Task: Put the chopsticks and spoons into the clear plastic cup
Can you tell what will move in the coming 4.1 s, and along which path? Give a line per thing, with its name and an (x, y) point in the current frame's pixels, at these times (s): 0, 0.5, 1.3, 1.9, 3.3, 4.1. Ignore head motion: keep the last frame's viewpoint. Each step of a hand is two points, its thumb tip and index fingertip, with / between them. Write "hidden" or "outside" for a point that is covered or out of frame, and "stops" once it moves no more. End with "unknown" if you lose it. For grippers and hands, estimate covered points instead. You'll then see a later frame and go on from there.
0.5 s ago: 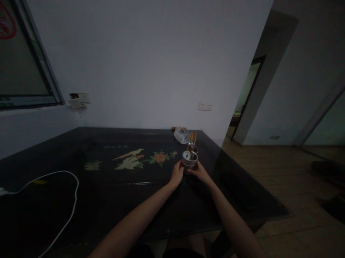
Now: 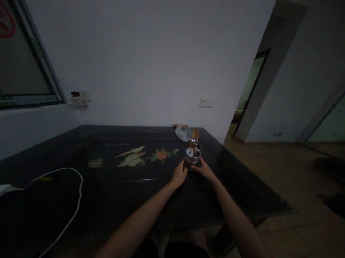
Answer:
left hand: (186, 168)/(186, 158) (187, 169)/(186, 158) (161, 183)/(160, 188) (162, 185)/(160, 190) stops
right hand: (191, 167)/(193, 156) (191, 167)/(193, 157) (170, 178)/(175, 183) (168, 179)/(175, 185) stops

